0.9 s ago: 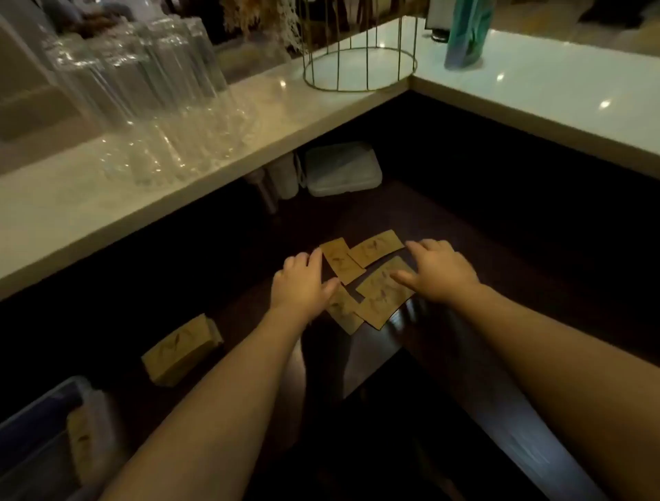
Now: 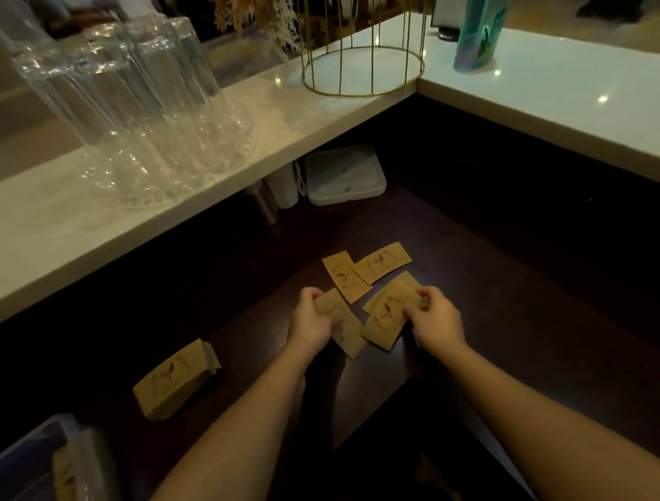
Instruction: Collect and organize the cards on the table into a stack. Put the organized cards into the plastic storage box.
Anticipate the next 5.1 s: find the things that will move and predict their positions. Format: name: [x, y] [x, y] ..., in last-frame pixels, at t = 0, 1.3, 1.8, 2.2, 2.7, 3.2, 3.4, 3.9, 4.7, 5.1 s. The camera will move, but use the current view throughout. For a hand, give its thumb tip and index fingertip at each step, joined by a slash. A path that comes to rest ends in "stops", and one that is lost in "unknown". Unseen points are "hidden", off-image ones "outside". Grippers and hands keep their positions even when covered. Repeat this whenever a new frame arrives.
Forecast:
brown printed card: [390, 314] [292, 355] hidden hidden hidden hidden hidden hidden hidden hidden
brown printed card: [390, 288] [388, 300] [344, 349] [318, 356] [299, 364] hidden hidden hidden hidden hidden
brown printed card: [382, 262] [382, 262] [382, 262] [378, 263] [373, 262] [329, 346] [316, 351] [260, 370] hidden hidden
brown printed card: [345, 276] [345, 276] [345, 276] [345, 276] [345, 276] [345, 276] [338, 277] [326, 285] [223, 434] [183, 395]
left hand: [340, 314]/[327, 295] [281, 334]/[288, 332] [319, 319]/[337, 324] [306, 339]/[312, 329] [280, 334]/[296, 335] [313, 327]/[323, 323] [300, 338]/[304, 326] [234, 361]/[242, 352] [217, 411]/[216, 388] [166, 415]/[162, 399]
right hand: [405, 304]/[415, 292] [389, 312]/[423, 289] [345, 321]/[343, 306] [377, 263]/[397, 269] [387, 262]/[401, 259] [325, 313]/[325, 304] [335, 287]/[340, 288] [327, 286]/[339, 280] [225, 440]/[221, 432] [175, 417]/[180, 406]

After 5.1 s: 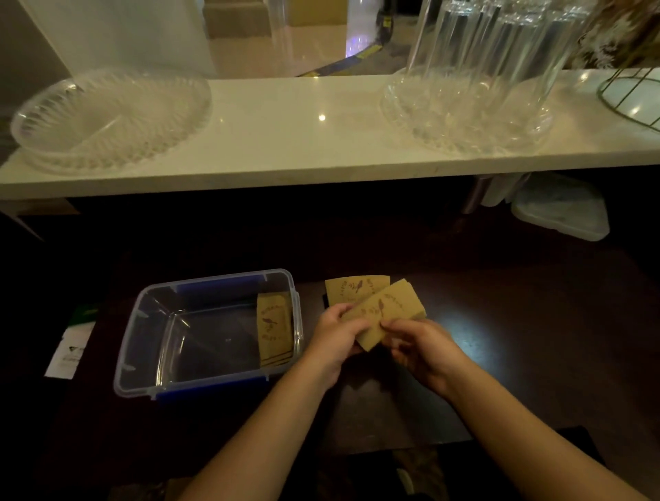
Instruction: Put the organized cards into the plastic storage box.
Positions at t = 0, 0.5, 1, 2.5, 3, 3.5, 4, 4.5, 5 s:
thick stack of brown cards: [356, 289] [359, 291] [363, 297] [382, 323] [385, 323] [378, 318] [297, 324] [212, 314] [225, 330]
left hand: [370, 319]/[361, 304] [347, 284]/[328, 275] [353, 296]/[330, 279] [373, 348]/[345, 295] [376, 349]/[348, 299] [367, 340]/[351, 325] [271, 324]/[277, 311] [201, 305]/[207, 305] [221, 320]/[224, 322]
right hand: [382, 325]/[380, 318] [372, 285]/[377, 292] [375, 298]/[385, 270] [399, 343]/[413, 285] [402, 342]/[409, 294] [391, 321]/[378, 301] [293, 323]/[287, 285] [265, 288]/[292, 260] [295, 337]/[301, 312]

